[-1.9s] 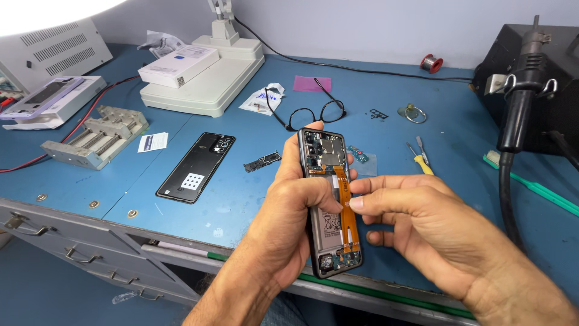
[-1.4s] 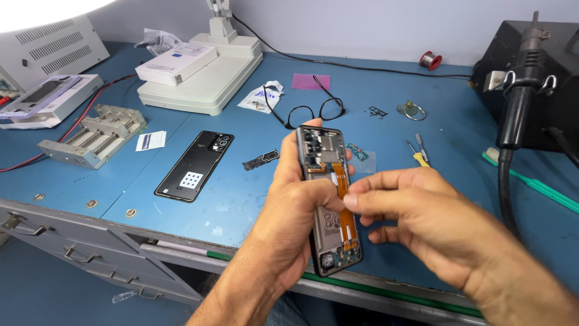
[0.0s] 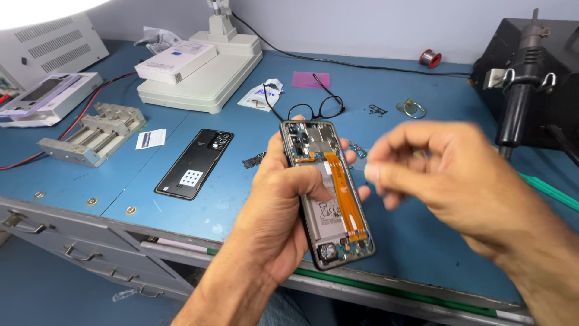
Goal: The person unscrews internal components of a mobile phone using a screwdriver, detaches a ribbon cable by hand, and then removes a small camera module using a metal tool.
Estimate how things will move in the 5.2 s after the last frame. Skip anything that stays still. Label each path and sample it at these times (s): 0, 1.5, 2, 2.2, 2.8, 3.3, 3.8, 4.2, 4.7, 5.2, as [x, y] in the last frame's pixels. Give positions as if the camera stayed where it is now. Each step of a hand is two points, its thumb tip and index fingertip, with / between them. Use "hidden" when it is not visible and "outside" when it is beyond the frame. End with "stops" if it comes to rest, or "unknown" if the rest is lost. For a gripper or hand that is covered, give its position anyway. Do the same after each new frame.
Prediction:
opened smartphone body: [327, 194] [349, 217] [348, 213] [342, 213] [352, 218] [356, 210] [352, 198] stops
motherboard with orange ribbon cable: [315, 145] [353, 159] [353, 153] [341, 157] [349, 156] [346, 146] [346, 138] [351, 138] [348, 141] [355, 147]
left hand: [326, 188]/[314, 124] [337, 201]/[367, 140] [342, 199]/[356, 123] [340, 196]/[348, 132] [348, 199]/[361, 150] [356, 186]/[351, 144] [362, 189]/[350, 133] [359, 200]/[339, 108] [351, 201]/[338, 109] [351, 202]/[359, 104]
right hand: [370, 176]/[373, 169] [381, 135]/[373, 123] [425, 157]/[411, 150] [455, 164]/[455, 150] [430, 138]/[436, 127] [427, 155]/[439, 131] [374, 172]/[377, 171] [373, 169]/[370, 187] [396, 159]/[389, 173] [398, 154]/[382, 166]

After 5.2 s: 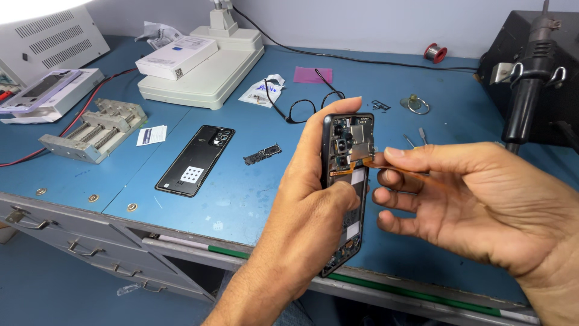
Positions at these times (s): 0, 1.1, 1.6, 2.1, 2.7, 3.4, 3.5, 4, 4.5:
opened smartphone body: [347, 192] [350, 206] [352, 204] [353, 202] [347, 198] [355, 205] [355, 207] [361, 216] [360, 219]
motherboard with orange ribbon cable: [353, 143] [349, 151] [349, 147] [346, 146] [350, 145] [370, 156] [370, 158] [366, 161] [365, 166]
left hand: [350, 199]/[356, 99] [354, 201]/[349, 115] [352, 196]/[346, 116] [355, 188]/[344, 115] [356, 197]/[351, 111] [363, 215]/[378, 115] [363, 216]/[377, 119] [363, 213]/[364, 124] [371, 195]/[367, 132]
right hand: [397, 150]/[381, 162] [387, 166]/[384, 185] [390, 171]/[390, 153] [377, 175]/[383, 186] [385, 174]/[378, 184] [401, 157]/[388, 165] [399, 157]/[388, 165] [401, 158]/[385, 166] [398, 161]/[393, 178]

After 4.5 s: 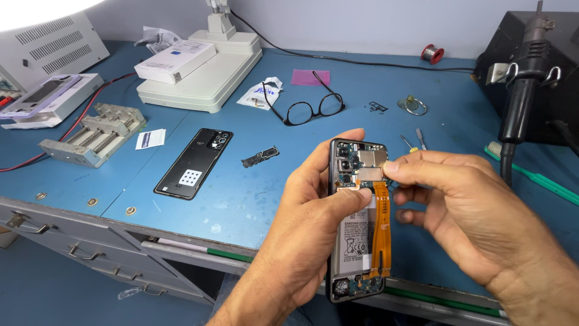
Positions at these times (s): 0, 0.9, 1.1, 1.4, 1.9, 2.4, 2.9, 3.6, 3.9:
opened smartphone body: [357, 220] [342, 244] [339, 249] [335, 249] [329, 252] stops
motherboard with orange ribbon cable: [362, 168] [370, 193] [370, 203] [368, 208] [365, 216] stops
left hand: [367, 196]/[363, 134] [361, 211]/[373, 188] [362, 219]/[373, 202] [355, 220]/[362, 203] [346, 229]/[340, 194] [350, 227]/[355, 207] [350, 227]/[355, 207] [351, 228]/[345, 194] [352, 228]/[340, 192]
right hand: [394, 162]/[390, 178] [374, 176]/[368, 172] [376, 184]/[371, 184] [378, 191]/[372, 192] [367, 200]/[372, 201] [367, 196]/[370, 195] [367, 197]/[372, 196] [377, 201]/[372, 197] [379, 202]/[369, 199]

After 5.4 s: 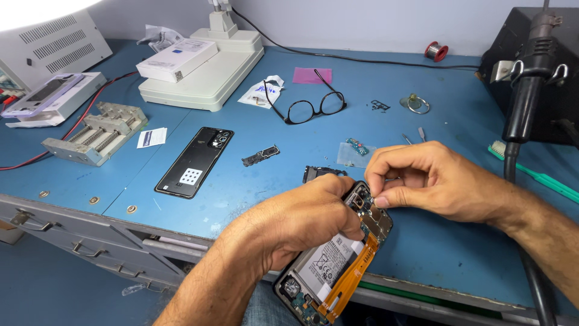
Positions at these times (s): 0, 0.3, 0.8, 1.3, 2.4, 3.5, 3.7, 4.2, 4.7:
opened smartphone body: [333, 254] [334, 254] [333, 254] [333, 255] [341, 247] [348, 243] [348, 243] [346, 243] [344, 231]
motherboard with orange ribbon cable: [372, 216] [373, 216] [372, 215] [374, 220] [365, 198] [371, 193] [372, 193] [380, 187] [440, 190]
left hand: [359, 231]/[361, 210] [358, 230]/[356, 200] [356, 231]/[358, 201] [355, 236]/[366, 214] [357, 217]/[366, 195] [357, 209]/[371, 189] [359, 211]/[372, 190] [354, 212]/[365, 184] [337, 193]/[356, 172]
right hand: [379, 204]/[380, 202] [379, 202]/[380, 202] [374, 197]/[382, 204] [374, 196]/[379, 202] [397, 205]/[391, 178] [369, 216]/[376, 156] [368, 211]/[382, 149] [394, 190]/[394, 148] [454, 178]/[450, 153]

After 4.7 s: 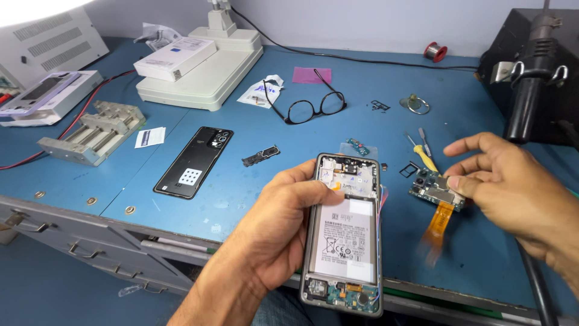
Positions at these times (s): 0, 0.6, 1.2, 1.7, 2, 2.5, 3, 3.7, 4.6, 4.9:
opened smartphone body: [344, 234] [379, 163] [269, 190] [258, 202] [258, 205] [239, 202] stops
motherboard with orange ribbon cable: [439, 191] [431, 259] stops
tiny black camera module: hidden hidden [380, 171] [375, 175] [374, 174] [363, 182] [361, 187] [363, 185] [334, 155] [334, 162]
left hand: [336, 194]/[355, 173] [344, 195]/[374, 156] [266, 169]/[272, 150] [262, 185]/[258, 164] [265, 189]/[238, 167] [351, 177]/[358, 164] [359, 194]/[358, 179] [359, 189]/[358, 178] [332, 161]/[328, 151] [333, 167]/[328, 166]
right hand: [452, 179]/[448, 154] [399, 170]/[379, 162] [416, 185]/[381, 171] [426, 185]/[373, 177] [435, 182]/[366, 177] [427, 181]/[364, 187] [435, 184]/[365, 194] [432, 186]/[372, 194] [384, 168]/[386, 165] [383, 169]/[389, 172]

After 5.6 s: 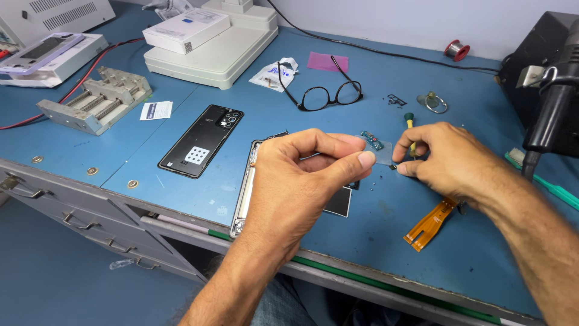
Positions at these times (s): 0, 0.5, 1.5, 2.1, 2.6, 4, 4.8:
tiny black camera module: [369, 152] [358, 143] [373, 148] [381, 141] [418, 113] [442, 96] [426, 111]
tiny camera module with flex connector: [394, 167] [394, 167] [394, 169] [409, 151] [454, 94] [485, 97] [448, 116]
left hand: [367, 160]/[361, 155] [355, 146]/[351, 139] [372, 153]/[368, 147] [378, 147]/[373, 139] [410, 125]/[409, 104] [428, 108]/[429, 84] [419, 119]/[421, 108]
right hand: [396, 171]/[402, 164] [392, 169]/[410, 172] [397, 174]/[408, 177] [420, 159]/[422, 155] [486, 96]/[500, 67] [513, 105]/[487, 109] [480, 123]/[452, 126]

